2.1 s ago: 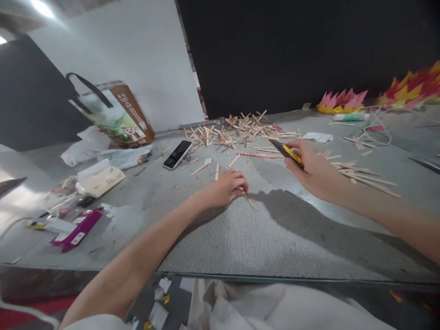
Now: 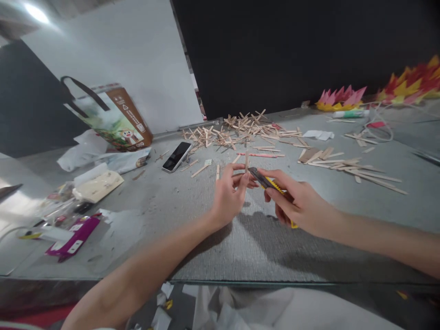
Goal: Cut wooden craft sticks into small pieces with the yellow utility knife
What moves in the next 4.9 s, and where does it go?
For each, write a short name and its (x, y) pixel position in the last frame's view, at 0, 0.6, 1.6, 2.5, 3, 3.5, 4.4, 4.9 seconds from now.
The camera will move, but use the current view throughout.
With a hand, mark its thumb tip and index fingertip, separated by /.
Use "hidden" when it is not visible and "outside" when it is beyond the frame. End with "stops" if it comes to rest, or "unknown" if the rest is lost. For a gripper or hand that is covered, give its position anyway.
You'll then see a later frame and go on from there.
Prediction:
yellow utility knife: (274, 189) (273, 188) (277, 184) (276, 182) (277, 180) (274, 184) (273, 187) (275, 190)

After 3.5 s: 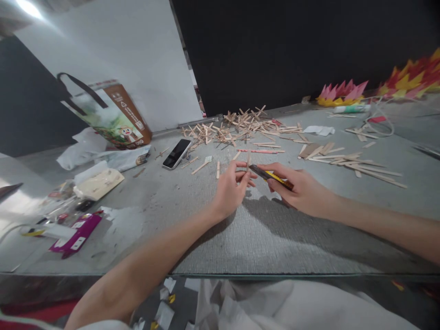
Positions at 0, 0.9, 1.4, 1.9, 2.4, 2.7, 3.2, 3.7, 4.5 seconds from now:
left hand: (254, 171)/(247, 169) (255, 168)/(247, 171) (255, 169)/(246, 172) (254, 173)/(247, 173) (253, 167)/(245, 168) (252, 170)/(245, 170) (249, 171)/(244, 171) (251, 172)/(245, 172) (251, 180)/(244, 178)
right hand: (268, 181)/(256, 168) (266, 187)/(254, 173) (270, 190)/(251, 173) (274, 191)/(252, 182) (272, 183)/(256, 166) (271, 183)/(255, 167) (269, 183)/(253, 170) (270, 183)/(255, 170) (272, 187)/(254, 176)

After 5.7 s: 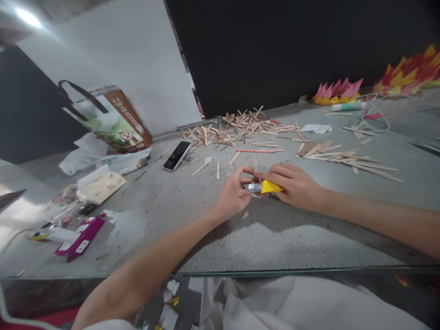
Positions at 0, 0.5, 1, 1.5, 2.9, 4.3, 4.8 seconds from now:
right hand: (270, 184)/(254, 177) (265, 185)/(261, 181) (264, 186)/(259, 181) (261, 182)/(267, 182) (267, 185)/(261, 179) stops

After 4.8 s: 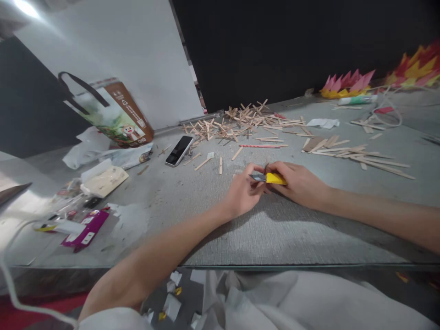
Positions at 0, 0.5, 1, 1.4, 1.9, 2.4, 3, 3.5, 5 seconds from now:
right hand: (267, 182)/(268, 176) (268, 182)/(268, 175) (267, 180)/(267, 174) (267, 181)/(267, 175) (267, 180)/(267, 175) (268, 180)/(266, 174) (268, 180)/(266, 174) (267, 181)/(267, 174) (269, 177)/(262, 160)

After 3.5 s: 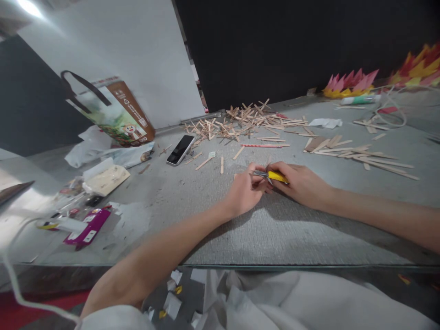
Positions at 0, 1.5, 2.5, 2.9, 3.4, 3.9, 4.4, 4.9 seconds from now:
wooden craft stick piece: (267, 175) (262, 172) stops
right hand: (269, 180)/(268, 174) (271, 177)/(264, 159) (270, 183)/(258, 161) stops

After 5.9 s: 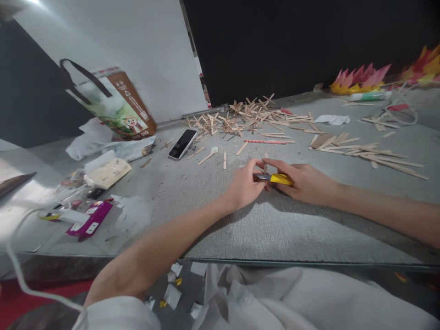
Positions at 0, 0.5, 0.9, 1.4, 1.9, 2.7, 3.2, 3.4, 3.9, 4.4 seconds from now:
left hand: (265, 183)/(265, 172) (264, 184)/(265, 172) (264, 184)/(265, 172) (264, 184)/(265, 172) (265, 183)/(264, 172) (265, 183)/(264, 172) (264, 170)/(260, 165) (264, 167)/(261, 165) stops
right hand: (275, 183)/(263, 159) (274, 182)/(263, 159) (274, 182)/(263, 160) (275, 181)/(264, 160) (275, 182)/(263, 160) (275, 181)/(263, 160) (276, 180)/(264, 159) (276, 180)/(264, 161) (275, 181)/(264, 164) (274, 182)/(264, 170)

